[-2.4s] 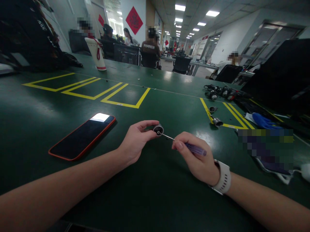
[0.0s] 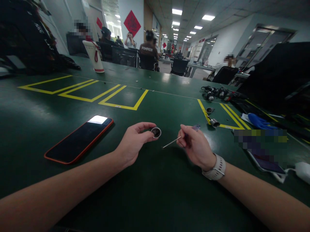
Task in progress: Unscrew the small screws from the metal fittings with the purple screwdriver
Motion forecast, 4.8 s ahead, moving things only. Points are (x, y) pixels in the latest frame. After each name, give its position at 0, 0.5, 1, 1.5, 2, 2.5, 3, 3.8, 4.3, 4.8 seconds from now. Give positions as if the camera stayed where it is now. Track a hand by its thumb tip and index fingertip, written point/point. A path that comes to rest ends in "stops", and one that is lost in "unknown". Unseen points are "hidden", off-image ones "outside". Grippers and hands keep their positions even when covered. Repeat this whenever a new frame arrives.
purple screwdriver: (182, 137) (180, 143) (175, 154) (175, 158) (174, 164) (174, 165) (174, 164) (172, 163) (167, 170) (205, 114)
metal fitting: (156, 132) (157, 134) (157, 136) (158, 137) (156, 136) (156, 136) (156, 137) (156, 137) (144, 122) (178, 117)
metal fitting: (215, 123) (215, 123) (215, 123) (215, 123) (215, 123) (215, 123) (215, 123) (215, 123) (215, 123) (213, 116)
left hand: (157, 133)/(157, 125) (159, 135)/(159, 127) (159, 136)/(161, 129) (159, 137)/(162, 129) (158, 135)/(161, 130) (158, 135)/(161, 130) (159, 136)/(161, 130) (159, 136)/(160, 131) (147, 124)/(145, 115) (178, 120)/(180, 113)
right hand: (180, 124)/(183, 137) (172, 144)/(170, 149) (166, 155)/(165, 158) (166, 158)/(165, 160) (164, 163)/(164, 163) (164, 164)/(163, 165) (165, 162)/(165, 164) (164, 162)/(163, 163) (158, 178)/(162, 175) (200, 112)/(200, 113)

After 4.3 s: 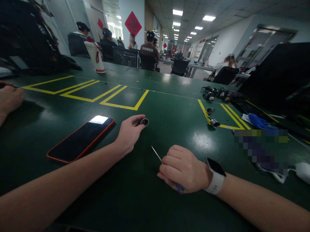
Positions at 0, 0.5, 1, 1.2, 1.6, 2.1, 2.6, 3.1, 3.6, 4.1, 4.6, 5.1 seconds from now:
purple screwdriver: (167, 169) (205, 114) (219, 112) (218, 109) (183, 125) (179, 134) (179, 134) (184, 131) (190, 137) (186, 141) (187, 135) (188, 137)
metal fitting: (144, 122) (178, 117) (208, 116) (206, 115) (210, 112) stops
metal fitting: (215, 123) (213, 116) (212, 112) (211, 111) (179, 131) (165, 136) (167, 137) (165, 133) (160, 126) (160, 126) (158, 125) (163, 129)
left hand: (148, 124)/(146, 115) (178, 120)/(180, 113) (208, 120)/(212, 112) (205, 122)/(209, 111) (179, 137)/(185, 122) (165, 142)/(172, 134) (163, 142)/(174, 137) (161, 139)/(170, 134) (158, 128)/(158, 120) (159, 129)/(161, 119) (156, 126)/(160, 118) (160, 134)/(168, 130)
right hand: (159, 177)/(162, 174) (200, 113)/(200, 113) (217, 112)/(217, 113) (213, 108)/(215, 109) (178, 125)/(178, 124) (172, 139)/(169, 131) (174, 139)/(169, 131) (177, 131)/(174, 125) (184, 125)/(179, 142) (174, 133)/(178, 152) (187, 123)/(184, 137) (186, 124)/(184, 139)

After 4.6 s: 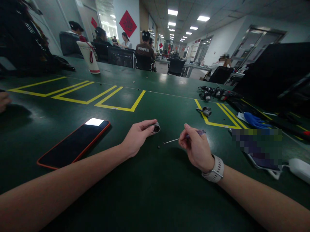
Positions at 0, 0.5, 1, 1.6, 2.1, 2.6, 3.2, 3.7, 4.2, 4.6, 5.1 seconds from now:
purple screwdriver: (186, 137) (187, 139) (186, 139) (186, 138) (176, 146) (171, 153) (170, 155) stops
left hand: (153, 127)/(157, 120) (158, 136)/(166, 132) (157, 136)/(166, 135) (155, 125)/(156, 117) (159, 131)/(159, 120) (158, 133)/(158, 124) stops
right hand: (184, 124)/(182, 138) (184, 126)/(183, 141) (183, 126)/(182, 141) (184, 132)/(176, 140) (169, 146)/(164, 148) (164, 152)/(159, 153) (163, 155)/(158, 153) (163, 156)/(158, 153) (163, 155)/(158, 152) (163, 157)/(159, 154) (163, 157)/(159, 155)

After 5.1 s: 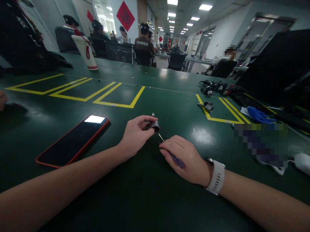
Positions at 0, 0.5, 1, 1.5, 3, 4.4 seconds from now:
purple screwdriver: (171, 153) (169, 153) (182, 138) (186, 139) (172, 151) (154, 112)
metal fitting: (155, 126) (155, 127) (148, 118) (149, 119) (155, 129) (126, 115)
left hand: (156, 129)/(157, 120) (157, 130)/(158, 120) (150, 119)/(149, 111) (152, 121)/(151, 112) (159, 128)/(159, 122) (129, 118)/(127, 109)
right hand: (163, 154)/(158, 152) (162, 154)/(158, 151) (174, 130)/(173, 146) (173, 130)/(178, 148) (164, 152)/(161, 152) (148, 110)/(148, 112)

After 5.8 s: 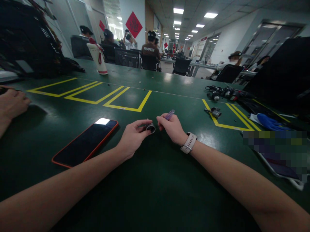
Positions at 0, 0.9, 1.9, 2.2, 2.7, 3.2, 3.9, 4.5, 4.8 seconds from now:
purple screwdriver: (165, 119) (165, 119) (163, 129) (163, 132) (162, 133) (175, 121) (205, 149) (202, 152) (204, 153)
metal fitting: (150, 128) (147, 126) (146, 126) (144, 127) (145, 128) (149, 128) (168, 136) (170, 145) (169, 147)
left hand: (154, 131)/(153, 120) (149, 129)/(147, 119) (149, 126)/(147, 120) (147, 126)/(148, 121) (148, 126)/(149, 122) (153, 133)/(153, 121) (178, 143)/(173, 138) (180, 151)/(173, 150) (180, 152)/(173, 153)
right hand: (157, 118)/(159, 126) (158, 117)/(159, 124) (153, 127)/(153, 133) (152, 129)/(152, 135) (150, 130)/(150, 135) (162, 115)/(162, 129) (196, 144)/(189, 145) (191, 150)/(187, 154) (194, 150)/(189, 153)

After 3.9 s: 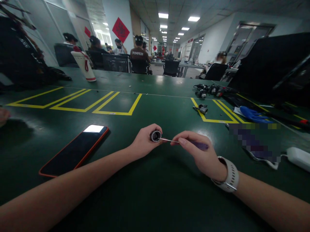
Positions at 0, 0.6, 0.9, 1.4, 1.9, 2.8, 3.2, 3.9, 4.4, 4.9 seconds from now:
purple screwdriver: (186, 143) (184, 146) (185, 147) (184, 146) (184, 153) (184, 145) (183, 152) (183, 152) (185, 148) (183, 144)
metal fitting: (156, 136) (158, 144) (158, 146) (157, 146) stops
left hand: (166, 141)/(161, 137) (167, 148)/(162, 149) (167, 150)/(162, 151) (167, 150)/(161, 151) (167, 149)/(161, 149) stops
right hand: (178, 140)/(172, 141) (174, 146)/(172, 150) (177, 146)/(173, 149) (176, 144)/(172, 148) (175, 151)/(171, 156) (178, 142)/(174, 146) (175, 150)/(171, 156) (175, 151)/(171, 157) (175, 146)/(172, 152) (178, 141)/(175, 146)

